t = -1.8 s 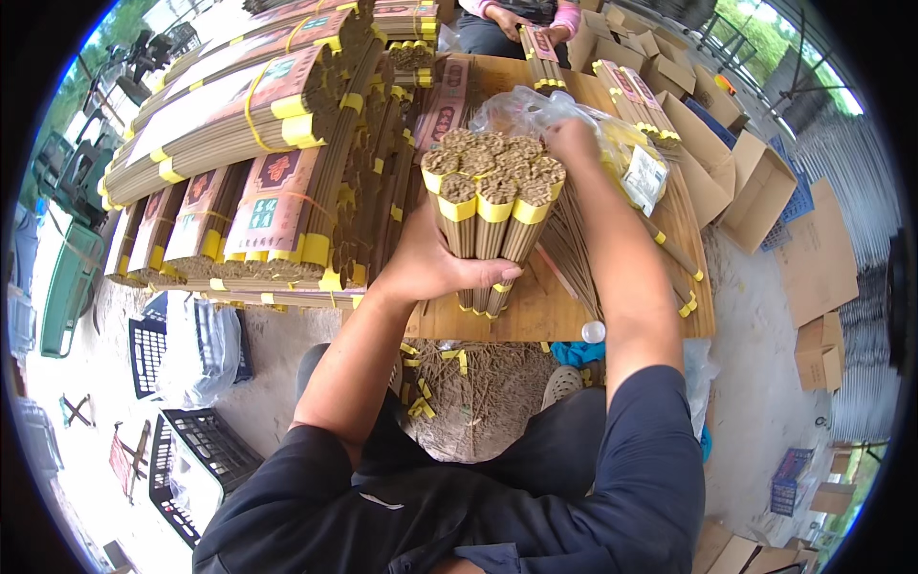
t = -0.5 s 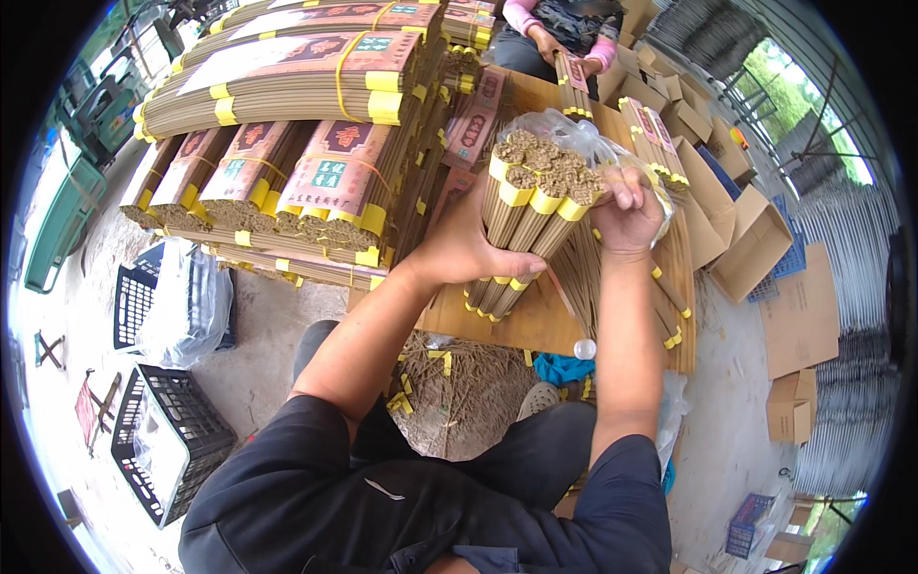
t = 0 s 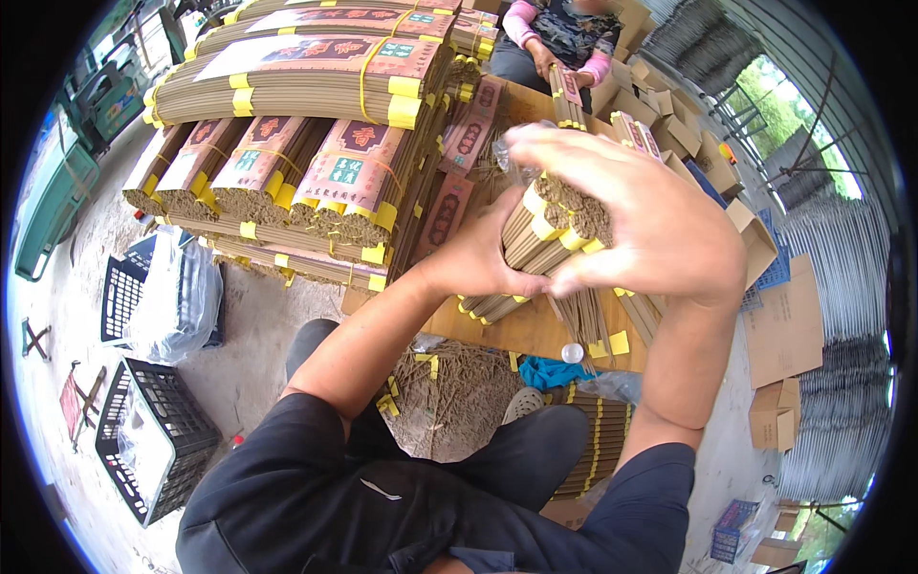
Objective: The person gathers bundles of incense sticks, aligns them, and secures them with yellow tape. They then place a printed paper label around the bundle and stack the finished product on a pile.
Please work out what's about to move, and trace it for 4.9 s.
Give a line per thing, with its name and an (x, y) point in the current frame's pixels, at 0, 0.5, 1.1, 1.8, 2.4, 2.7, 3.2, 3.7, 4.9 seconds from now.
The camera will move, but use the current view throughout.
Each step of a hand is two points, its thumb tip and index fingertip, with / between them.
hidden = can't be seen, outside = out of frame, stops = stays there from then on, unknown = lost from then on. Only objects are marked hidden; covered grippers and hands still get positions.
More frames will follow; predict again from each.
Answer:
bunch of yellow-taped incense bundles: (542, 241) (529, 261) (533, 244) (545, 229) (487, 270) (487, 264) (487, 269) (482, 268) (480, 262)
yellow rubber band: (590, 218) (552, 226) (535, 236) (557, 210) hidden hidden hidden hidden hidden
left hand: (549, 291)/(543, 182) (575, 254)/(544, 131) (517, 256)/(520, 192) (503, 325)/(507, 250) (491, 299)/(476, 284) (473, 285)/(458, 273) (488, 318)/(447, 286) (477, 333)/(445, 294) (444, 325)/(472, 339)
right hand: (561, 257)/(531, 154) (597, 268)/(577, 209) (535, 257)/(567, 197) (499, 292)/(515, 253) (496, 279)/(488, 279) (494, 281)/(492, 282) (499, 287)/(504, 300) (496, 306)/(497, 321) (478, 184)/(511, 180)

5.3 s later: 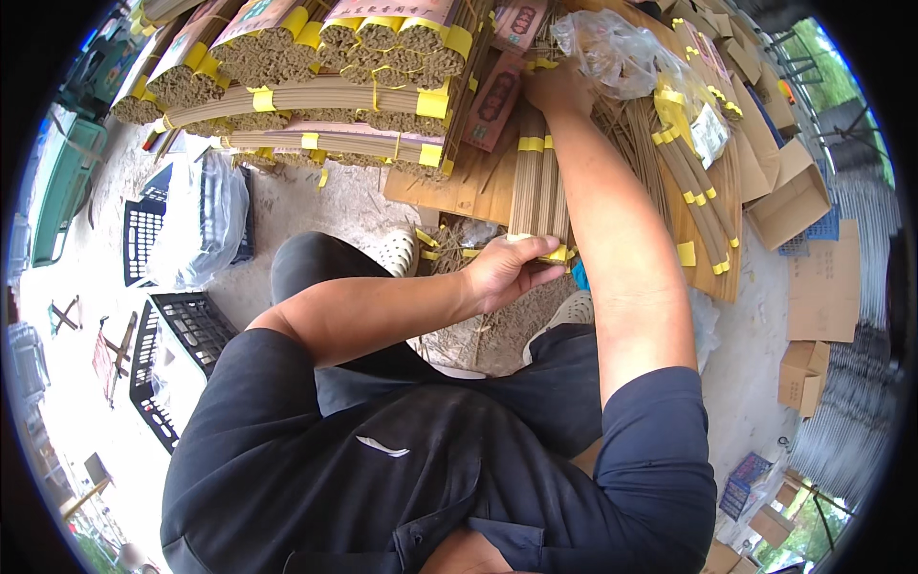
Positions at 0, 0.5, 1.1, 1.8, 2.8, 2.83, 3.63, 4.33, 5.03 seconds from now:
bunch of yellow-taped incense bundles: (536, 149) (549, 149) (550, 148) (621, 103) (641, 156) (641, 155) (621, 148) (542, 205) (538, 183)
yellow rubber band: hidden hidden hidden hidden (644, 149) (645, 149) (622, 142) hidden hidden
left hand: (552, 239)/(558, 242) (524, 200)/(554, 222) (549, 226)/(556, 241) (579, 219)/(561, 161) (578, 229)/(580, 170) (577, 229)/(579, 172) (567, 235)/(570, 186) (546, 281)/(537, 277) (530, 213)/(530, 233)
right hand: (521, 67)/(573, 68) (597, 191)/(612, 155) (536, 268)/(562, 192) (588, 154)/(591, 128) (575, 204)/(592, 165) (575, 204)/(592, 165) (560, 207)/(584, 167) (534, 239)/(521, 236) (553, 100)/(570, 93)

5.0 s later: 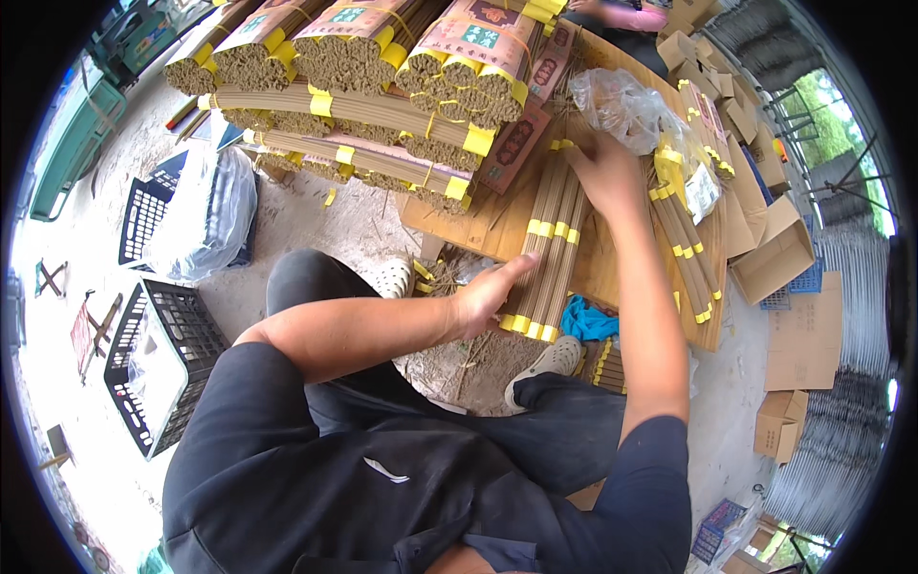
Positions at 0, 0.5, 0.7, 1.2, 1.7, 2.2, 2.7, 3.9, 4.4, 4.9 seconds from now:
pink printed paper label: (516, 145) (514, 164) (535, 140) (606, 281) (556, 271) (555, 268) (555, 269) (562, 274) stops
left hand: (542, 260)/(536, 278) (494, 243)/(491, 259) (504, 229)/(497, 225) (558, 277)/(556, 276) (536, 303)/(528, 257) (539, 302)/(528, 266) (540, 306)/(529, 273) (546, 260)/(531, 251) (548, 225)/(545, 232) (529, 249)/(523, 246)
right hand: (577, 157)/(593, 153) (539, 123)/(542, 116) (568, 110)/(568, 97) (638, 208)/(638, 199) (577, 207)/(581, 202) (575, 199)/(580, 195) (573, 199)/(579, 195) (726, 269)/(728, 260) (593, 437)/(590, 441) (602, 404)/(598, 406)

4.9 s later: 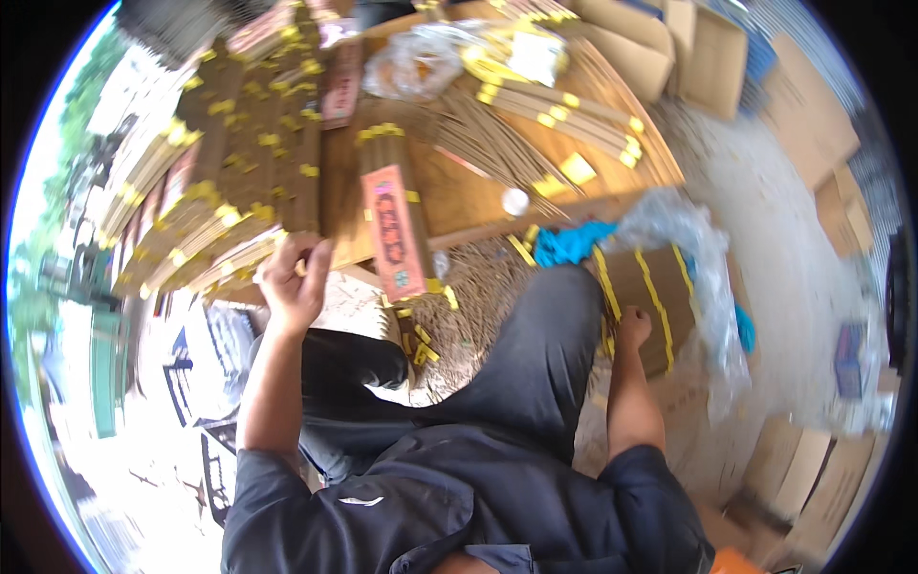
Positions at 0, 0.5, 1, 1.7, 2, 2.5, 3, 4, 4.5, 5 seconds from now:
yellow rubber band: hidden hidden hidden (412, 74) (387, 229) (443, 323) (427, 279) (421, 253) stops
left hand: (323, 245)/(320, 246) (335, 171)/(338, 178) (351, 160)/(357, 169) (338, 165)/(322, 140) (373, 242)/(378, 238) (413, 353)/(402, 356) (390, 308)/(380, 311) (382, 247)/(407, 248) (388, 243)/(417, 251) (398, 254)/(423, 266)
right hand: (632, 306)/(631, 311) (511, 94)/(514, 96) (440, 70)/(439, 68) (408, 71)/(413, 65) (402, 235)/(407, 224) (522, 282)/(502, 291) (472, 242)/(470, 254) (442, 222)/(445, 238) (437, 228)/(442, 242) (428, 245)/(434, 251)

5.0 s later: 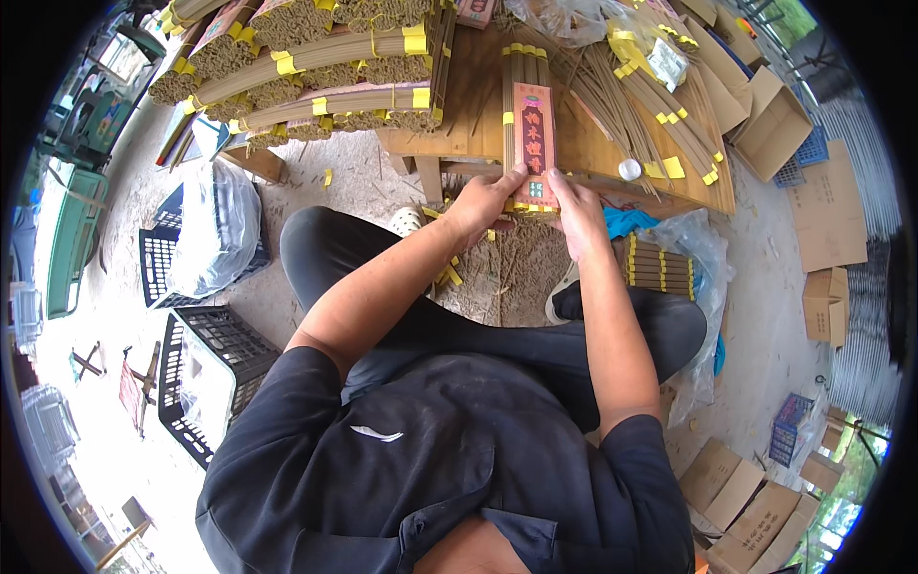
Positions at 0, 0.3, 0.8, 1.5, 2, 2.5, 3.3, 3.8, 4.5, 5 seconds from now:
bunch of yellow-taped incense bundles: (529, 119) (529, 121) (529, 117) outside outside outside outside hidden hidden hidden
pink printed paper label: (535, 142) (535, 145) (535, 139) outside outside outside outside hidden hidden hidden
yellow rubber band: (534, 175) (533, 178) hidden hidden hidden outside hidden hidden hidden hidden
left hand: (523, 167)/(526, 188) (522, 191)/(524, 199) (544, 159)/(544, 172) (566, 115)/(507, 46) outside outside (232, 27)/outside (362, 148)/(368, 113) (466, 277)/(473, 269) (470, 274)/(476, 266)
right hand: (554, 172)/(542, 179) (558, 195)/(546, 191) (551, 160)/(545, 180) (538, 39)/(512, 10) outside outside outside (644, 321)/(649, 318) (630, 350)/(623, 360) (634, 346)/(633, 350)

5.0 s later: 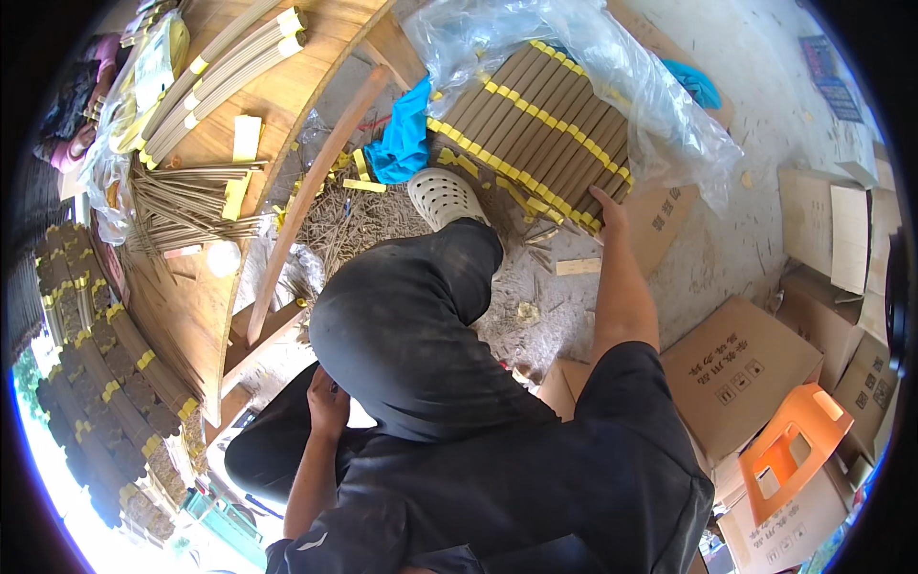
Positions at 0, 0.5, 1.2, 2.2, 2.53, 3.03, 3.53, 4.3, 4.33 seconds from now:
bunch of yellow-taped incense bundles: (610, 184) (620, 186) (390, 179) (175, 310) stops
left hand: (346, 381)/(344, 368) (346, 375)/(346, 361) (276, 379)/(260, 350) (180, 326)/(184, 304) (181, 329)/(185, 309) stops
right hand: (593, 187)/(600, 184) (608, 194)/(612, 190) (442, 347)/(426, 211) (194, 297)/(205, 267) (205, 283)/(199, 232) (199, 316)/(190, 246) (198, 305)/(189, 240) stops

